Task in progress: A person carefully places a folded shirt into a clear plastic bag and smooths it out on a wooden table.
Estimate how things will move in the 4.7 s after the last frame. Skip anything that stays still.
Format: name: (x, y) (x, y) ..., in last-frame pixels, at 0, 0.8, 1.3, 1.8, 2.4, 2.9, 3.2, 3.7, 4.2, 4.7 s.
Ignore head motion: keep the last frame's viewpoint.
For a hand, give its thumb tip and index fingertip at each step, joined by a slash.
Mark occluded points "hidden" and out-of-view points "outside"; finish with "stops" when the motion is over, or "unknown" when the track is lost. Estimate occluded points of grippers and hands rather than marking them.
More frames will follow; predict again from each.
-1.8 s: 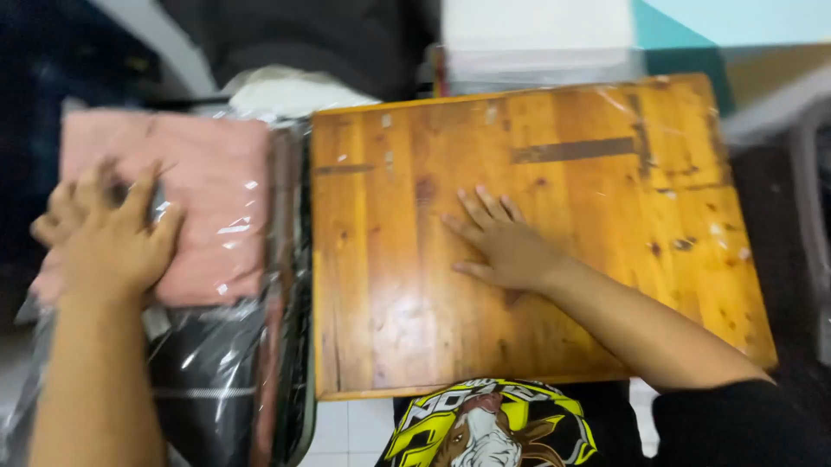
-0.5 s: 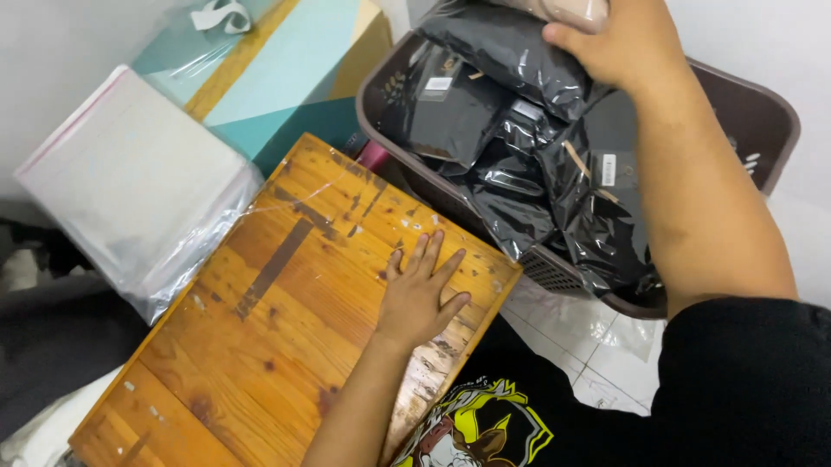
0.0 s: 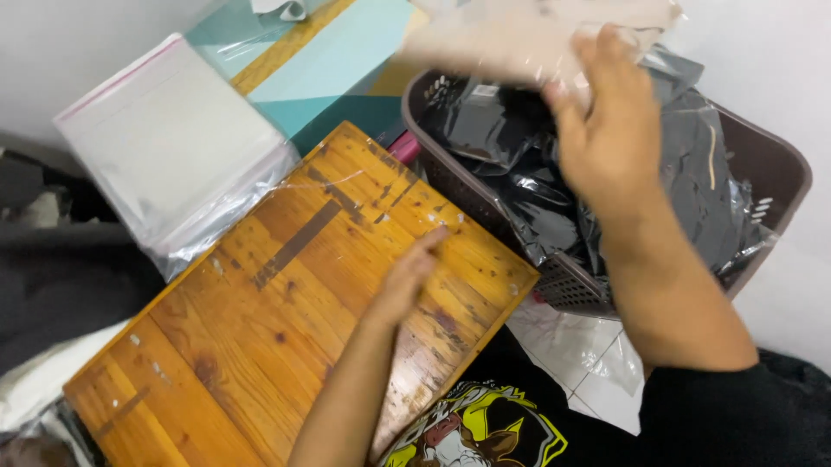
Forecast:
folded beige shirt: (532, 39) (282, 363) (220, 332) (233, 356) (243, 359) (249, 360) (251, 360) (257, 364) (257, 364) (274, 360)
clear plastic bag: (532, 39) (282, 363) (220, 332) (233, 356) (250, 356) (258, 354) (257, 356) (275, 353) (281, 347) (288, 343)
small white sticker: hidden hidden hidden (114, 416) (119, 404) (125, 390) (124, 390) (129, 389) (129, 389) (147, 377)
left hand: (424, 256)/(444, 233) (274, 402)/(261, 367) (247, 402)/(233, 357) (293, 375)/(253, 339) (312, 376)/(254, 332) (319, 390)/(267, 336) (289, 356)/(247, 323) (294, 355)/(248, 321) (291, 355)/(245, 322) (130, 391)/(147, 374)
right hand: (551, 90)/(578, 40) (376, 397)/(349, 345) (337, 316)/(327, 291) (348, 345)/(329, 322) (380, 303)/(382, 299) (376, 285)/(374, 278) (308, 309)/(322, 293) (337, 266)/(350, 266) (353, 262)/(365, 252) (359, 250)/(361, 250)

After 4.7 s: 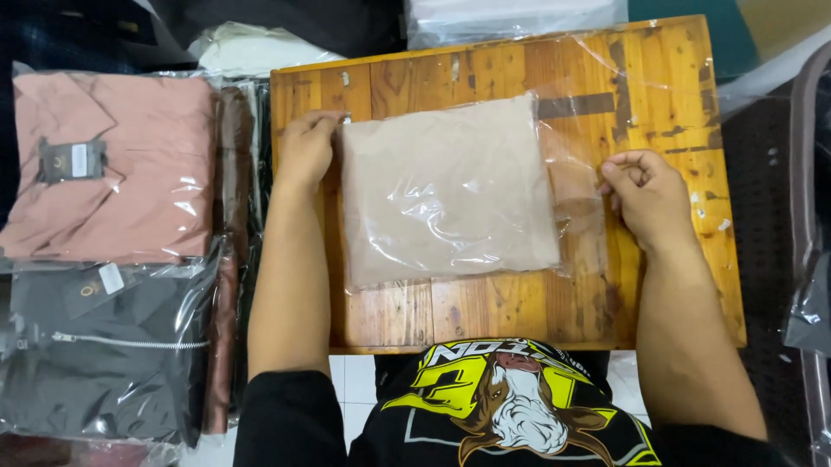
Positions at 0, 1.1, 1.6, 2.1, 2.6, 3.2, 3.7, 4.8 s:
folded beige shirt: (448, 195) (487, 220) (499, 178) (492, 186) (490, 188) (494, 188) stops
clear plastic bag: (470, 192) (494, 211) (498, 164) (491, 178) (488, 180) (492, 180) stops
small white sticker: (347, 119) (367, 199) (425, 274) stops
left hand: (331, 119)/(346, 116) (371, 212)/(354, 192) (423, 276)/(423, 262) (424, 272)/(428, 259) (424, 276)/(426, 262) stops
right hand: (606, 167)/(607, 168) (486, 287)/(502, 235) (480, 261)/(480, 238) (436, 275)/(427, 268) (435, 278)/(434, 274) (440, 279)/(439, 275) stops

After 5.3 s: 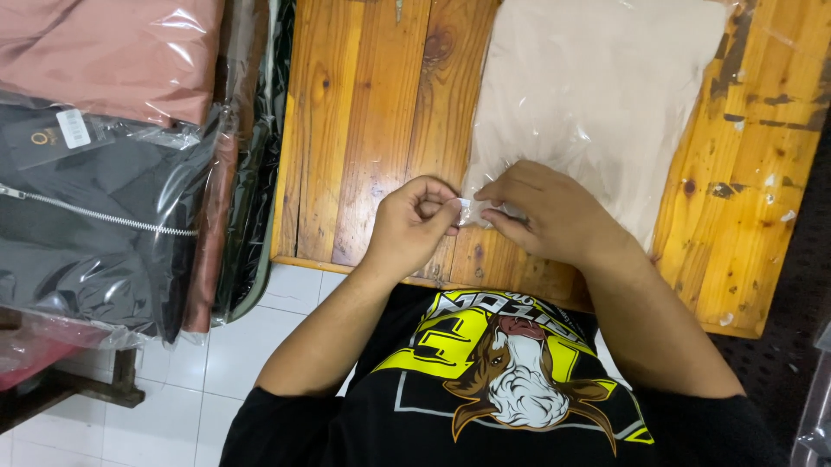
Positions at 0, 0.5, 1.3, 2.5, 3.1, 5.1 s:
folded beige shirt: (584, 114) (590, 110) (586, 116) (579, 116) (533, 110) (621, 108)
clear plastic bag: (587, 106) (596, 101) (586, 109) (591, 99) (548, 100) hidden
small white sticker: (464, 204) (434, 216) (304, 266) hidden hidden hidden
left hand: (455, 204)/(455, 199) (431, 217)/(429, 213) (303, 264)/(289, 268) (475, 186)/(461, 148) (452, 170)/(439, 184) unknown
right hand: (482, 212)/(480, 202) (484, 214)/(479, 200) (477, 213)/(478, 197) (640, 136)/(714, 79) (693, 38)/(686, 28) (732, 90)/(777, 96)

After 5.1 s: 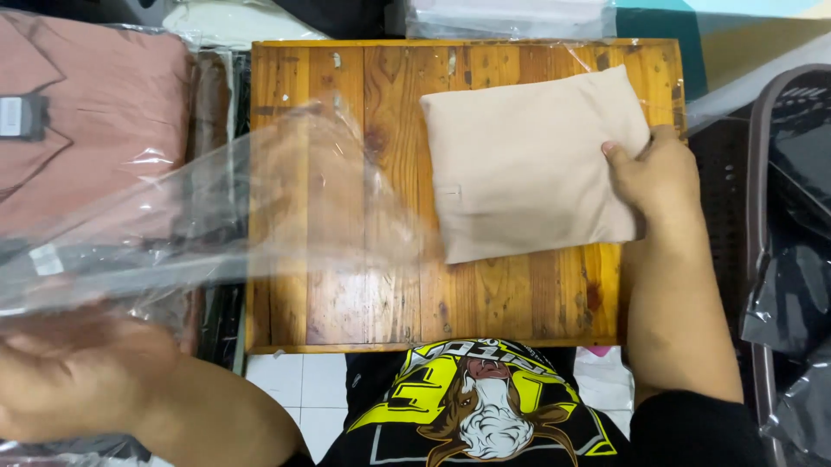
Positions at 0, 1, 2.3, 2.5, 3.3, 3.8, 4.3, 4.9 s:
clear plastic bag: hidden (474, 202) (492, 186) (499, 235) (479, 205) (491, 198) (490, 188) (498, 184)
right hand: (609, 145)/(644, 143) (535, 190)/(531, 170) (577, 184)/(578, 162) (583, 186)/(582, 177) (569, 198)/(601, 125) (593, 194)/(587, 148) (608, 186)/(582, 167) (582, 189)/(606, 159)

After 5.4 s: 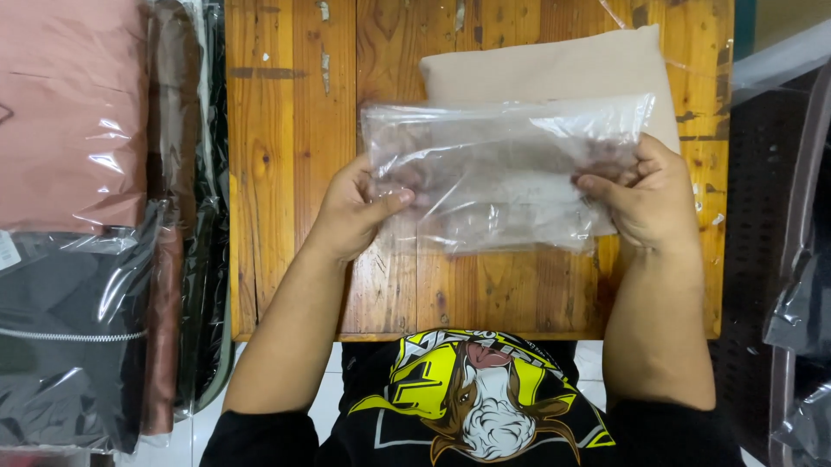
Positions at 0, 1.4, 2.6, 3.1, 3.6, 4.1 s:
clear plastic bag: (500, 173) (470, 196) (441, 200) (441, 199) (440, 198) (440, 131)
left hand: (410, 198)/(404, 142) (418, 218)/(408, 162) (460, 236)/(454, 159) (468, 239)/(453, 159) (437, 238)/(426, 139) (409, 174)/(399, 142)
right hand: (580, 182)/(606, 167) (533, 176)/(525, 161) (429, 245)/(455, 157) (430, 245)/(454, 157) (442, 235)/(453, 162) (459, 228)/(498, 175)

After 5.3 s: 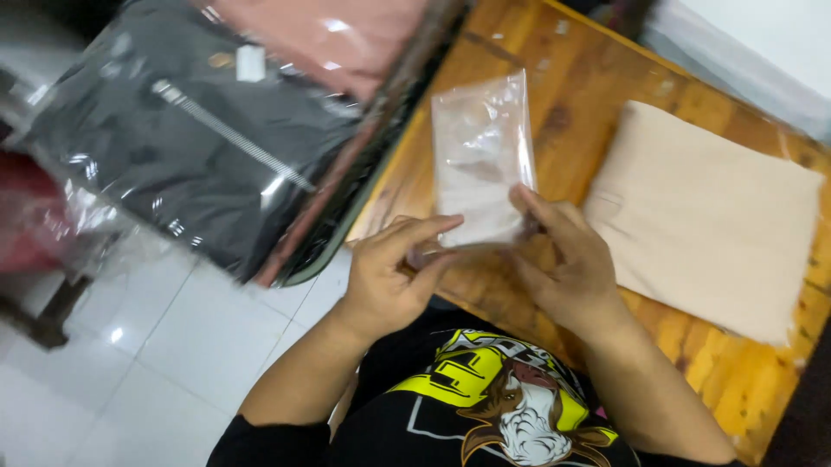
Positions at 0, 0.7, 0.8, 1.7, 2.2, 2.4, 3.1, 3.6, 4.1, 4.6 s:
folded beige shirt: (701, 221) (701, 221) (701, 221) (701, 221) (701, 221) (701, 221) (679, 218) (660, 236) (670, 234) (670, 234)
clear plastic bag: (483, 162) (203, 309) (107, 286) hidden hidden hidden hidden hidden hidden hidden
thin clear plastic strip: (785, 149) (785, 149) (785, 149) (785, 149) (785, 149) (785, 149) (785, 149) (785, 149) (775, 122) (775, 75)
left hand: (458, 258)/(457, 223) (180, 345)/(181, 300) (125, 306)/(94, 295) (175, 199)/(173, 200) (283, 271)/(272, 265) (338, 281)/(328, 277) (660, 209)/(629, 140) (622, 148)/(616, 118) (614, 130)/(620, 117) (613, 133)/(618, 116)
right hand: (508, 253)/(522, 195) (349, 315)/(337, 234) (365, 290)/(354, 229) (372, 261)/(369, 224) (386, 243)/(383, 212) (455, 248)/(456, 221) (774, 278)/(796, 279) (823, 228)/outside (805, 124)/(818, 120) (812, 103)/outside

